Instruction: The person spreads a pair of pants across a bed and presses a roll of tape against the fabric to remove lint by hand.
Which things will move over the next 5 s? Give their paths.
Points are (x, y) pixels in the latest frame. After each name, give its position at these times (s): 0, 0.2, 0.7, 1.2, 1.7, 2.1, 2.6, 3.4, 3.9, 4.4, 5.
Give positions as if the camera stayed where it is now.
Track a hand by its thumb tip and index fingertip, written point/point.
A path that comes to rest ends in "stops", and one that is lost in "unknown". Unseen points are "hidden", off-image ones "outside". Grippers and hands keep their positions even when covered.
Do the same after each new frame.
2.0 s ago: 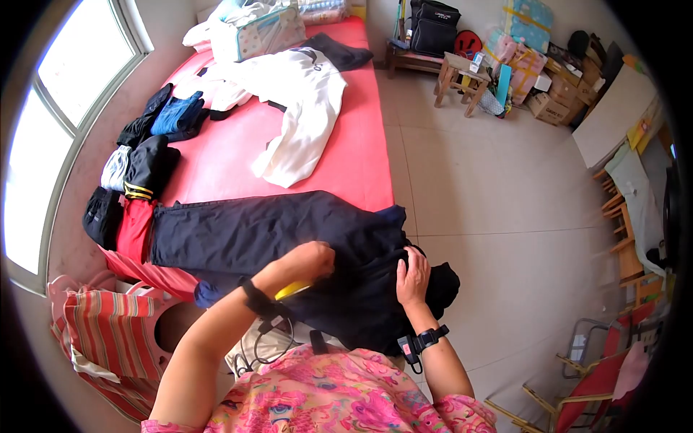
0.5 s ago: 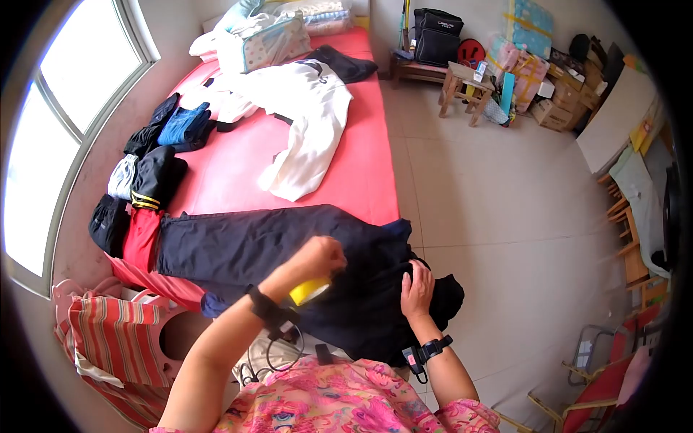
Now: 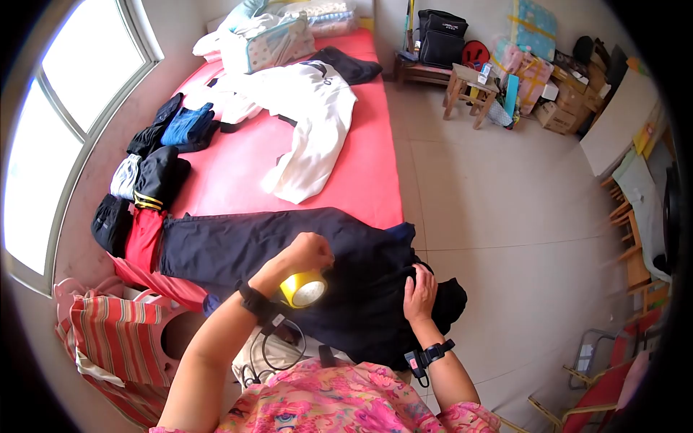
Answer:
yellow tape roll: (303, 288) (319, 293) (306, 281) (302, 270) (295, 282) (294, 289) (299, 287) (352, 295) (355, 263) (344, 280) (355, 261)
dark navy pants: (303, 262) (304, 261) (306, 262) (308, 263) (325, 269) (329, 272) (327, 275) stops
left hand: (333, 261)/(329, 261) (343, 261)/(339, 259) (350, 269)/(348, 268) (314, 240)/(306, 240) (322, 254)/(317, 252) (319, 261)/(317, 259) (329, 267)/(328, 262) (386, 270)/(382, 267) (398, 259)/(393, 255) (369, 252)/(366, 252) (395, 254)/(393, 253)

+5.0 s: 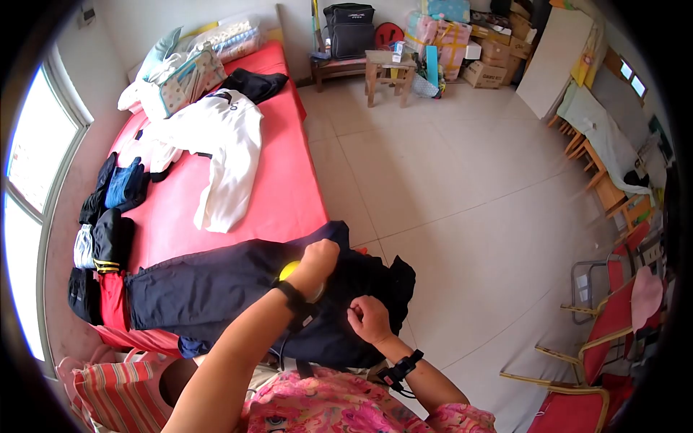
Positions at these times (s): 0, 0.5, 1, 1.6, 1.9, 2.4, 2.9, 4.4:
yellow tape roll: (292, 272) (309, 283) (288, 288) (196, 317) (210, 330) (215, 331) (213, 335) (265, 335)
dark navy pants: (269, 294) (270, 293) (273, 299) (289, 298) (278, 294) (234, 283) (211, 296) (226, 295)
left hand: (329, 255)/(327, 255) (332, 250)/(327, 249) (313, 255)/(311, 252) (202, 288)/(201, 287) (215, 307)/(213, 305) (243, 314)/(240, 314) (246, 322)/(242, 322) (291, 305)/(290, 305)
right hand: (351, 310)/(355, 308) (352, 310)/(355, 308) (408, 268)/(419, 264) (461, 273)/(457, 260) (468, 278)/(461, 266) (382, 271)/(373, 275) (381, 276)/(378, 268) (371, 204)/(366, 202)

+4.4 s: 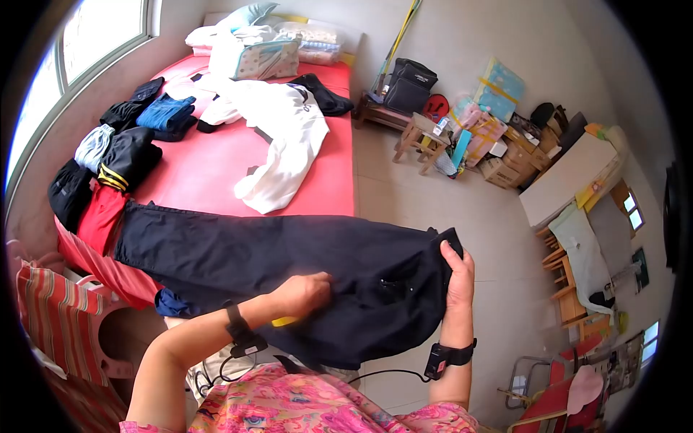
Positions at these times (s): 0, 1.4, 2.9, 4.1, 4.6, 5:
yellow tape roll: (285, 319) (152, 289) (255, 317) (268, 301) stops
dark navy pants: (298, 268) (214, 254) stops
left hand: (323, 299)/(321, 299) (136, 247)/(138, 239) (198, 283)/(202, 281) (242, 259)/(241, 251) (254, 268)/(256, 254) (263, 277)/(268, 257)
right hand: (445, 241)/(438, 239) (226, 289)/(227, 258) (255, 318)/(250, 296) (265, 273)/(272, 272) (265, 260)/(268, 261) (265, 267)/(267, 266)

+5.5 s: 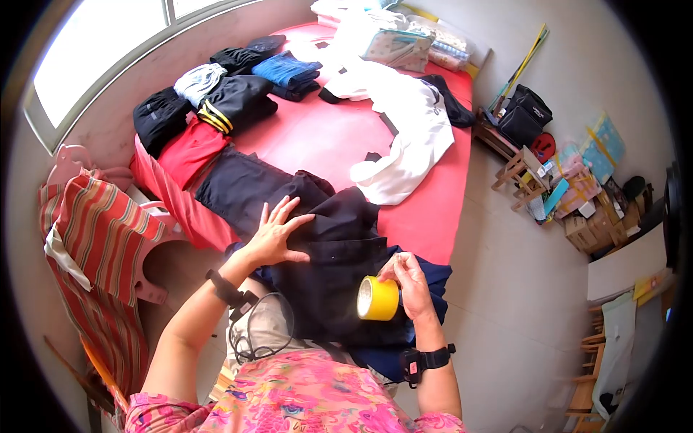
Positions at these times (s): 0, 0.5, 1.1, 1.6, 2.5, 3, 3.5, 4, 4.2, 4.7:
yellow tape roll: (378, 298) (354, 254) (361, 254) (351, 270) (378, 276) (389, 277) (401, 267) (417, 268) (408, 257) (396, 238)
right hand: (394, 260)/(390, 263) (302, 242)/(307, 240) (312, 247)/(318, 240) (318, 244)/(328, 238) (348, 251)/(357, 246) (362, 254)/(370, 250) (362, 255)/(368, 251) (374, 257)/(380, 255) (382, 228)/(391, 227) (374, 212)/(382, 210)

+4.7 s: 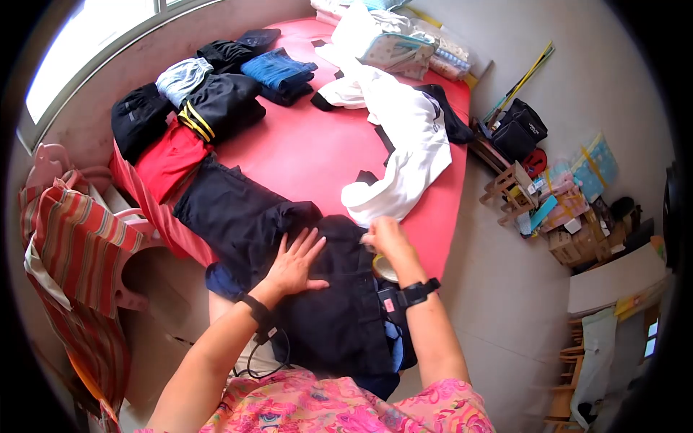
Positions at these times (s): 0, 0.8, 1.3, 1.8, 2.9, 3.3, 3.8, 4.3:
yellow tape roll: (387, 267) (397, 270) (404, 259) (406, 260) (389, 260) (393, 277) (395, 292) (393, 304)
right hand: (366, 239)/(374, 237) (342, 262)/(349, 257) (353, 247)/(357, 243) (363, 246)/(370, 243) (360, 235)/(369, 232) (369, 255)/(377, 252) (366, 274)/(371, 269) (362, 287)/(369, 283)

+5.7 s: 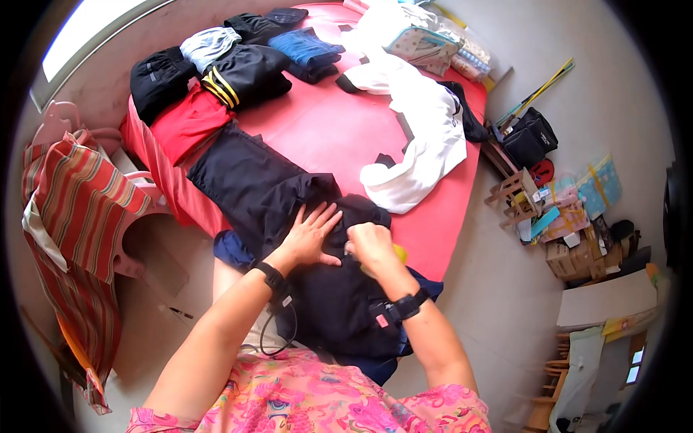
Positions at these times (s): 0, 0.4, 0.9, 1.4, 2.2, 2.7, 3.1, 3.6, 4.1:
yellow tape roll: (396, 255) (411, 265) (377, 266) (397, 301) (405, 273) (466, 297) (441, 302) (388, 297) (380, 286)
dark navy pants: (307, 218) (307, 218) (307, 218) (307, 218) (302, 222) (334, 240) (326, 238) (315, 228) (315, 228)
left hand: (339, 265)/(340, 212) (324, 253)/(331, 216) (309, 254)/(316, 219) (289, 248)/(297, 224) (275, 240)/(261, 245) (366, 222)/(348, 210) (354, 272)/(382, 232) (341, 285)/(368, 234) (336, 282)/(358, 233)
right hand: (348, 247)/(354, 243) (362, 253)/(366, 251) (327, 261)/(333, 258) (374, 272)/(380, 270) (364, 269)/(371, 264) (454, 270)/(461, 271) (438, 277)/(444, 278) (384, 268)/(395, 265) (367, 264)/(376, 257)

